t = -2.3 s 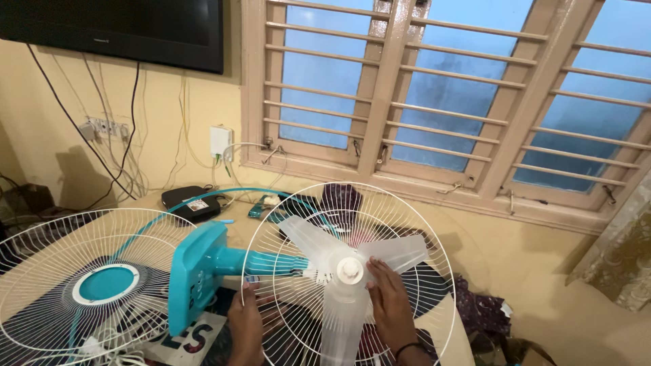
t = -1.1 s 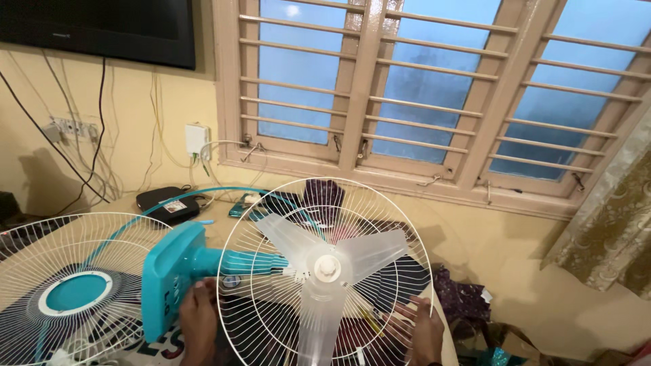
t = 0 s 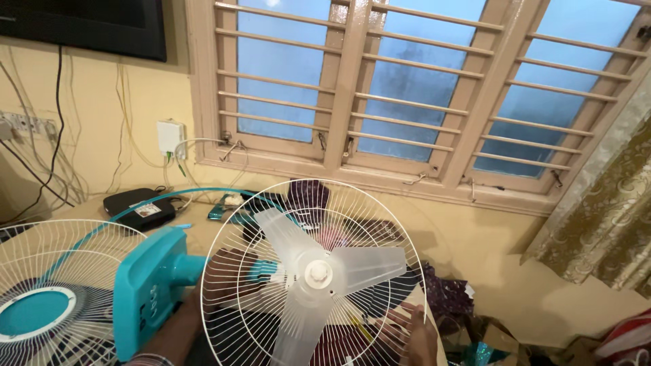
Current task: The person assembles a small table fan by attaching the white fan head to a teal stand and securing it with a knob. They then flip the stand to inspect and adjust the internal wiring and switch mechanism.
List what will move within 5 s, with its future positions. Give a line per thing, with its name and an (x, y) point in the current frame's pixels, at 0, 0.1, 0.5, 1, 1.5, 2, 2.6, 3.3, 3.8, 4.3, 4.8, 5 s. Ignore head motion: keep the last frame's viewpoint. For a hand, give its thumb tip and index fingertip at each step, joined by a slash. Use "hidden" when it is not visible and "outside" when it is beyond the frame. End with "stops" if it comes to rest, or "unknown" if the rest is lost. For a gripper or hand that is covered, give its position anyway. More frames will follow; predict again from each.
left hand: (259, 283)/(260, 256) (258, 283)/(259, 259) (257, 280)/(254, 267) (258, 268)/(254, 262) (248, 259)/(243, 273) (246, 264)/(245, 274) (250, 271)/(251, 269) (248, 277)/(247, 272) (248, 274)/(250, 265) (243, 275)/(243, 269) (240, 290)/(241, 275) (239, 297)/(244, 268)
right hand: (423, 305)/(403, 306) (423, 306)/(404, 306) (425, 295)/(407, 297) (423, 286)/(406, 289) (421, 284)/(404, 288) (417, 276)/(403, 282) (408, 278)/(403, 273) (407, 271)/(397, 269) (411, 301)/(410, 278) (361, 321)/(372, 310) (381, 299)/(385, 280) (379, 284)/(387, 260)

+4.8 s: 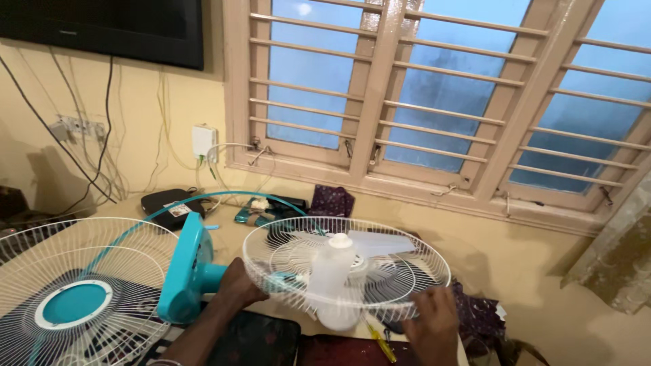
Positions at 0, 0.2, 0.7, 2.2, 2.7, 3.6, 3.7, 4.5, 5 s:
table fan with white head and teal stand: (313, 280) (316, 279) (319, 280) (319, 284) (319, 284) (314, 284) (315, 283) (327, 281) (328, 281)
small white screw knob: hidden hidden hidden outside (367, 359) (375, 290) (372, 290) hidden hidden
left hand: (265, 292)/(267, 278) (265, 299)/(270, 271) (272, 308)/(279, 279) (270, 297)/(281, 275) (269, 298)/(280, 279) (270, 302)/(280, 278) (273, 300)/(282, 274) (272, 309)/(280, 278) (272, 308)/(283, 279)
right hand: (408, 315)/(414, 295) (407, 299)/(416, 275) (396, 270)/(406, 240) outside/(374, 353) (370, 364)/(371, 351) (350, 289)/(369, 282) (346, 293)/(364, 281) (358, 294)/(372, 292) (359, 290)/(376, 294)

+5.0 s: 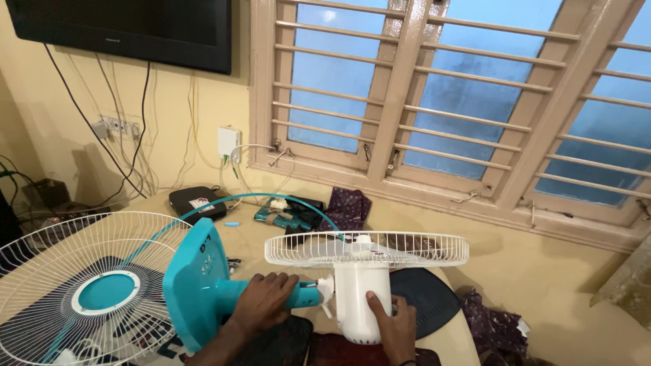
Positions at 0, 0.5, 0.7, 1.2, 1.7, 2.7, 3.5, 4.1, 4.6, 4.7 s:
table fan with white head and teal stand: (338, 286) (338, 295) (337, 298) (335, 301) (336, 301) (338, 305) (339, 305) (358, 293) (359, 289) (360, 287)
small white screw knob: hidden hidden hidden (407, 323) (378, 317) (356, 327) (399, 308) (425, 301) (426, 293) (425, 290)
left hand: (282, 309)/(294, 281) (282, 323)/(297, 289) (283, 325)/(297, 289) (285, 308)/(296, 287) (279, 326)/(293, 293) (278, 332)/(296, 297) (282, 327)/(299, 296) (301, 325)/(313, 290) (302, 322)/(313, 286) (302, 319)/(314, 285)
right hand: (369, 296)/(387, 301) (364, 307)/(386, 308) (364, 310)/(385, 310) (396, 311)/(400, 306) (381, 317)/(373, 311) (345, 329)/(353, 317) (365, 307)/(391, 302) (387, 295)/(413, 298) (387, 285)/(414, 288) (387, 285)/(413, 286)

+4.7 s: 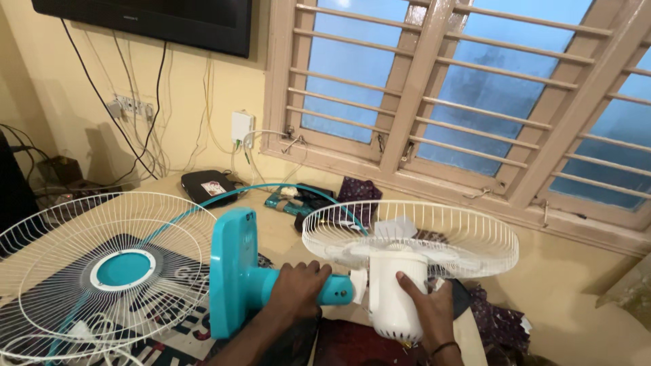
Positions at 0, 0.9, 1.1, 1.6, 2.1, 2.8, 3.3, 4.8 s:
table fan with white head and teal stand: (371, 278) (360, 259) (363, 264) (365, 275) (365, 279) (366, 277) (366, 277) (365, 292)
small white screw knob: (437, 284) (423, 247) (427, 252) (430, 271) (376, 311) (344, 290) (340, 294) (334, 314)
left hand: (311, 305)/(325, 273) (306, 296)/(318, 259) (311, 301)/(316, 264) (308, 309)/(314, 275) (307, 310)/(314, 277) (309, 315)/(315, 279) (309, 314)/(314, 278) (307, 314)/(317, 286)
right hand: (399, 276)/(425, 279) (388, 244)/(420, 249) (391, 249)/(423, 253) (402, 263)/(429, 270) (371, 314)/(374, 305) (344, 294)/(346, 284) (338, 299)/(344, 289) (327, 319)/(340, 310)

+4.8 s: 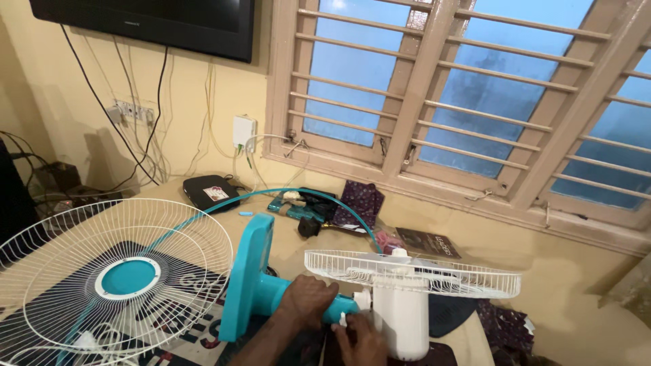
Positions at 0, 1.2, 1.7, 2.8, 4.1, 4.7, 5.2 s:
right hand: (336, 325)/(348, 315) (339, 338)/(354, 316) (338, 322)/(348, 322) (353, 322)/(338, 333) (349, 314)/(356, 311) (344, 318)/(336, 324) (351, 336)/(354, 319)

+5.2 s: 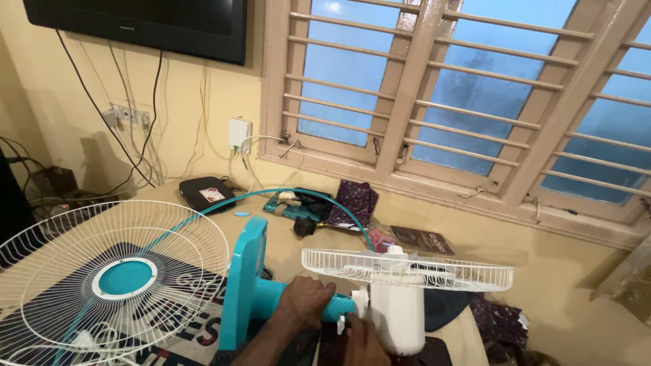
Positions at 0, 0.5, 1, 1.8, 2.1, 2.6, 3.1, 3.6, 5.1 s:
right hand: (348, 333)/(351, 316) (347, 336)/(344, 316) (342, 321)/(347, 308) (349, 314)/(356, 316) (355, 316)/(370, 297) (344, 318)/(356, 315) (355, 316)/(339, 323) (338, 333)/(352, 313) (350, 328)/(354, 343)

